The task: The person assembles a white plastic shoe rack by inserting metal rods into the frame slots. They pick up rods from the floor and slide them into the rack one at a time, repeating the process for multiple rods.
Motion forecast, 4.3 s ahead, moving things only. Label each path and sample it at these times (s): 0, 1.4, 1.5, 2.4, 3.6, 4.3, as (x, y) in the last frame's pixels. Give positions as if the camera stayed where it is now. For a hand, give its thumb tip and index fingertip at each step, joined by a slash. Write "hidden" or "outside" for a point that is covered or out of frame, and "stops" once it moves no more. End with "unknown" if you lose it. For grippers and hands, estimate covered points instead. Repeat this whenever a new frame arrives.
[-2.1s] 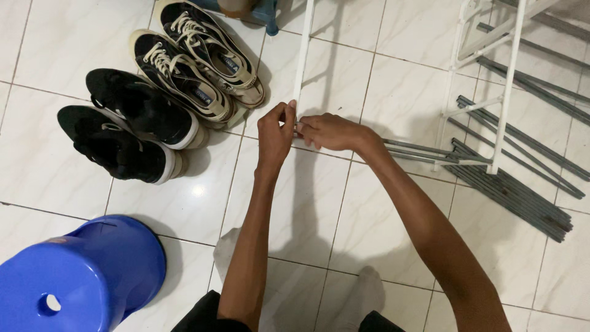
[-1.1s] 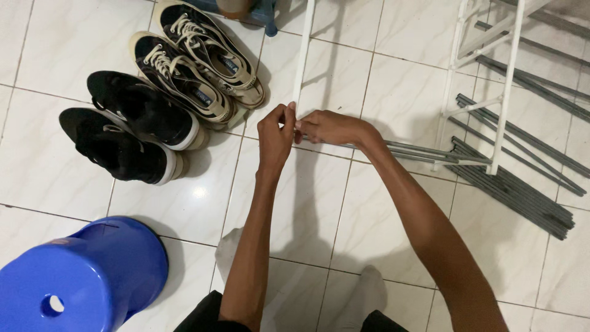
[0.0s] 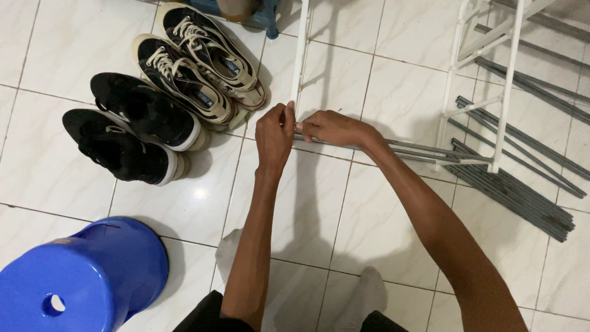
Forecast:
left hand: (291, 104)/(287, 122) (289, 103)/(288, 120) (290, 104)/(288, 120) (291, 105)/(288, 121) (300, 137)/(297, 105) (291, 133)/(289, 98)
right hand: (295, 127)/(313, 143) (300, 129)/(310, 131) (299, 131)/(310, 132) (302, 134)/(315, 130) (301, 130)/(322, 140) (300, 130)/(311, 132)

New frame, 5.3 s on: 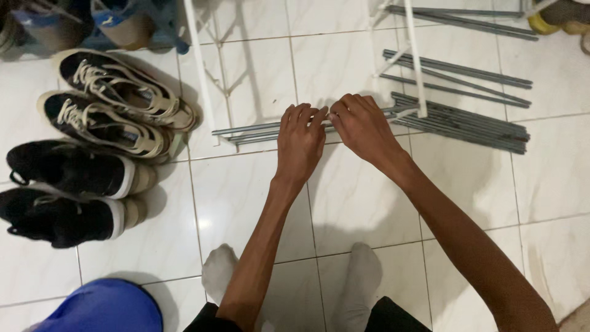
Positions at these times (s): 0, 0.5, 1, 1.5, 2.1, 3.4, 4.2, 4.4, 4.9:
gray metal rod: (309, 121) (317, 117) (322, 112) (322, 123) (320, 116) (317, 112) stops
white plastic rack side frame: (391, 28) (392, 20) (396, 23) (382, 22) (385, 23) (391, 19) (397, 16) stops
left hand: (319, 129)/(325, 107) (395, 107)/(395, 104) (396, 106)/(395, 103) (394, 105)/(388, 103) (394, 105)/(410, 93) (389, 106)/(408, 93) (389, 105)/(406, 94) stops
right hand: (332, 117)/(335, 114) (429, 113)/(434, 100) (419, 107)/(426, 103) (407, 107)/(413, 103) (408, 107)/(415, 102) (408, 105)/(412, 101) (409, 102)/(413, 98) (409, 103)/(411, 102) (404, 103)/(407, 102)

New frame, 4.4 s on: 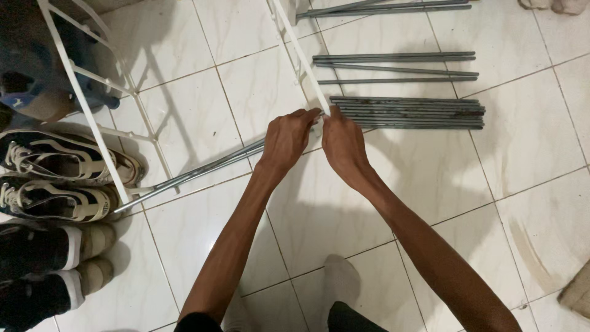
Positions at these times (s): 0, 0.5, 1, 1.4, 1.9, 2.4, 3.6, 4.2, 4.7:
gray metal rod: (223, 160) (215, 159) (218, 163) (241, 155) (348, 139) (414, 126) (400, 129) (396, 145) (396, 145)
white plastic rack side frame: (289, 33) (289, 35) (290, 36) (281, 50) stops
left hand: (309, 123)/(317, 112) (306, 123)/(316, 110) (298, 114)/(296, 114) (346, 116)/(337, 110) (383, 138)/(389, 134) (386, 129)/(390, 126) (370, 132)/(372, 125) (329, 130)/(333, 117) (239, 158)/(237, 145)
right hand: (326, 120)/(330, 116) (322, 120)/(328, 117) (321, 118)/(328, 114) (350, 116)/(352, 94) (441, 140)/(451, 129) (436, 131)/(439, 122) (394, 131)/(394, 130) (346, 114)/(350, 108) (266, 150)/(263, 138)

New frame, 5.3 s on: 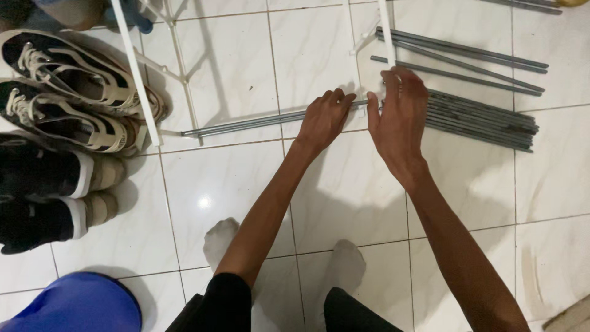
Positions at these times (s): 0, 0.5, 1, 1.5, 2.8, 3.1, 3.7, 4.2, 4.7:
white plastic rack side frame: (369, 23) (372, 25) (373, 25) (373, 26) (367, 21) (365, 19) (364, 18) (365, 22) outside
left hand: (346, 109)/(352, 95) (357, 105)/(363, 96) (361, 107)/(356, 103) (361, 102)/(353, 106) (359, 102)/(359, 100) (349, 109)/(361, 96) (352, 111)/(352, 104) (357, 107)/(354, 112) (319, 113)/(320, 104)
right hand: (371, 94)/(383, 73) (370, 106)/(392, 72) (368, 105)/(375, 96) (371, 108)/(375, 104) (366, 108)/(371, 100) (363, 111)/(370, 107) (363, 111)/(370, 100) (363, 111)/(370, 99) (344, 121)/(355, 135)

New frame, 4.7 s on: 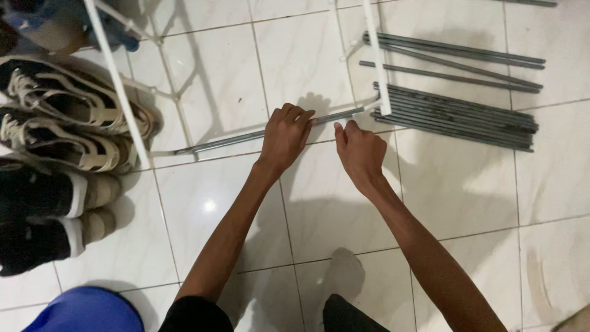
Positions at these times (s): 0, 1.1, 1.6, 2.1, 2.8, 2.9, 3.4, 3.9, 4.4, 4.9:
gray metal rod: (269, 132) (279, 136) (275, 140) (278, 138) (280, 137) (282, 136) (277, 138) (279, 137) (277, 138) (281, 142)
white plastic rack side frame: (131, 51) (139, 84) (139, 84) (139, 83) (143, 85) (140, 85) (140, 86) (138, 86) (135, 85) (141, 83)
left hand: (311, 121)/(312, 112) (179, 165)/(171, 150) stops
right hand: (337, 127)/(348, 141) (197, 149)/(209, 163) (196, 156)/(207, 154) (199, 155)/(224, 168) (196, 160)/(209, 146) (199, 160)/(215, 146) (203, 156)/(240, 155) (207, 156)/(227, 146) (191, 159)/(217, 169) (199, 160)/(212, 149)

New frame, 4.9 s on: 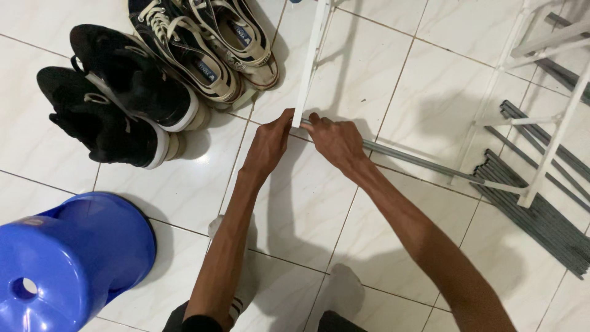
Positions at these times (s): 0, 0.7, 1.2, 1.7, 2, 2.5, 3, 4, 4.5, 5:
gray metal rod: (393, 151) (394, 153) (396, 151) (396, 156) (396, 155) (398, 150) (397, 152) (394, 146) (401, 143) (406, 151)
white plastic rack side frame: (318, 32) (320, 33) (318, 35) (321, 36) (320, 36) (321, 33) (317, 33) (322, 20) stops
left hand: (289, 125)/(295, 110) (292, 128)/(298, 115) (294, 125)/(296, 117) (293, 125)/(297, 119) (295, 131)/(296, 116) (302, 126)/(299, 109) (299, 123)/(299, 109) (336, 141)/(340, 127) (366, 137)/(379, 129) (407, 153)/(412, 150)
right hand: (304, 127)/(318, 123) (304, 125)/(306, 121) (304, 128)/(310, 119) (303, 127)/(309, 118) (304, 130)/(311, 122) (308, 126)/(312, 123) (302, 118)/(307, 123) (355, 137)/(368, 135) (404, 149)/(414, 149) (425, 159)/(428, 161)

